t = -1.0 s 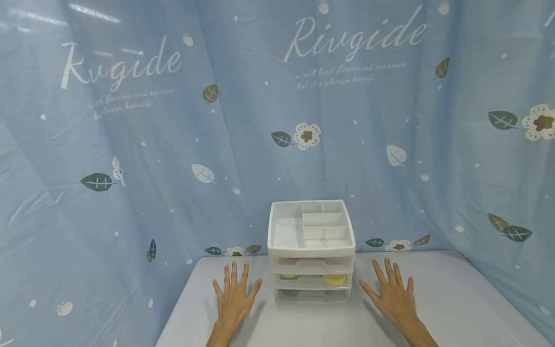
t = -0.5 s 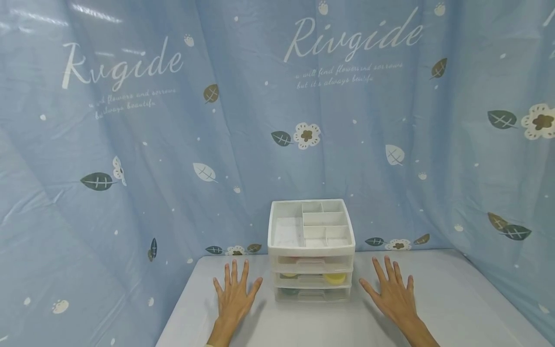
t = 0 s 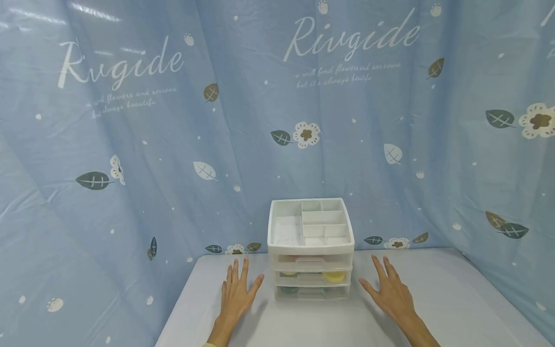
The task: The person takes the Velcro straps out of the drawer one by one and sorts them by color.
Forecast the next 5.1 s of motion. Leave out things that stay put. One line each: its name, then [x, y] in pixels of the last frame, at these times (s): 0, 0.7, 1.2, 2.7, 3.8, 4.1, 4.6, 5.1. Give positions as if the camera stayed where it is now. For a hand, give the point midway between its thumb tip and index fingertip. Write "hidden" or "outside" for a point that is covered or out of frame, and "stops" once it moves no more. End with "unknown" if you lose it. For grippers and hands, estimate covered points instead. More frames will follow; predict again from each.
left hand: [251, 269] [253, 263] [258, 260] [264, 229] stops
right hand: [367, 272] [367, 269] [363, 269] [326, 281] [311, 271] [308, 271] [309, 261] [313, 257]

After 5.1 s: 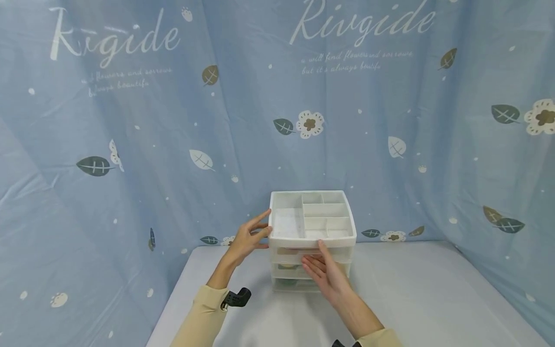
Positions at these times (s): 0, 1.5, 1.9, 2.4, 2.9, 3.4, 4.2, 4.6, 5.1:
clear plastic drawer: [312, 256] [312, 261] [312, 263] [312, 266] [311, 268] [312, 271] stops
right hand: [315, 251] [315, 261] [315, 264] [317, 270] [316, 276] [317, 281] [317, 286] stops

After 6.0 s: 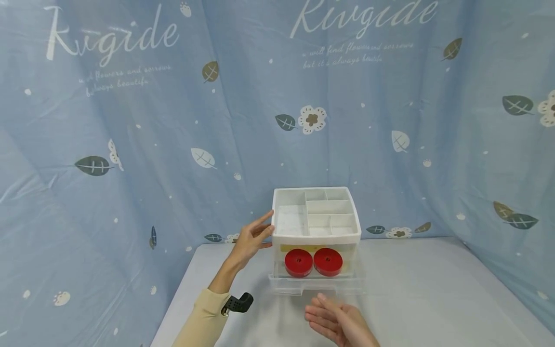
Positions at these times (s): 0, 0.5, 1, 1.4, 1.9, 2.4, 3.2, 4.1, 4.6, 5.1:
right hand: [314, 303] [321, 280] [330, 258] [323, 257] [319, 263] [317, 266] [318, 269] stops

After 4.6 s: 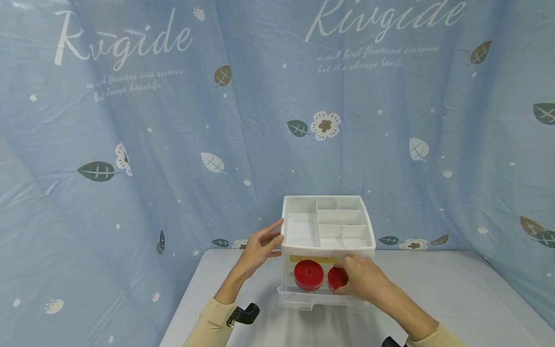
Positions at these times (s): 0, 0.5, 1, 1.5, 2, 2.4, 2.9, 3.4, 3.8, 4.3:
red Velcro strap roll: [342, 279] [342, 278] [343, 276] [345, 273] [352, 271] [363, 269] [376, 265] [388, 264] [393, 265] [398, 268]
right hand: [335, 286] [335, 286] [335, 284] [336, 281] [341, 279] [351, 276] [371, 273] [382, 270] [388, 270] [394, 272]

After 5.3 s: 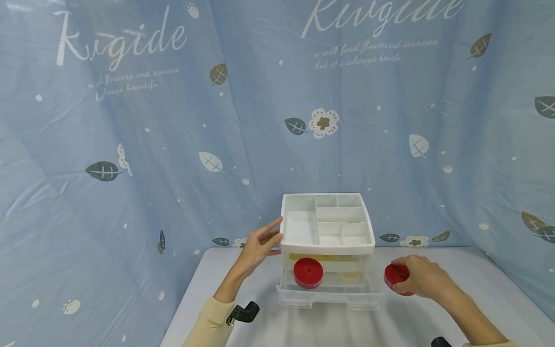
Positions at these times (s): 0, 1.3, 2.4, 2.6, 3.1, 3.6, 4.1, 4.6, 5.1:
red Velcro strap roll: [398, 278] [399, 290] [396, 296] [396, 296] [396, 296] [396, 297] [397, 296] [397, 297] [395, 304]
right hand: [394, 282] [394, 295] [391, 302] [391, 303] [390, 303] [390, 303] [390, 304] [393, 302] [397, 295]

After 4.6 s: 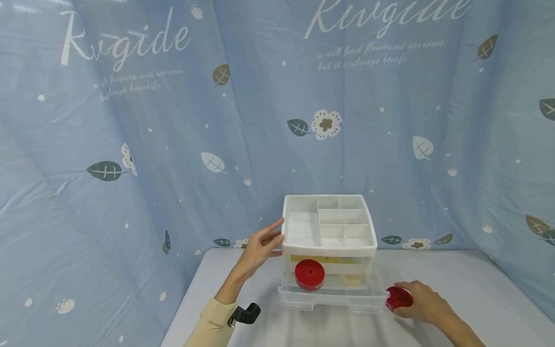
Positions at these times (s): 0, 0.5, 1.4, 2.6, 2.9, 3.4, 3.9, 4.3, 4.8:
right hand: [395, 305] [399, 297] [394, 284] [381, 274] [375, 275] [363, 276] [346, 276] [335, 279] [321, 281]

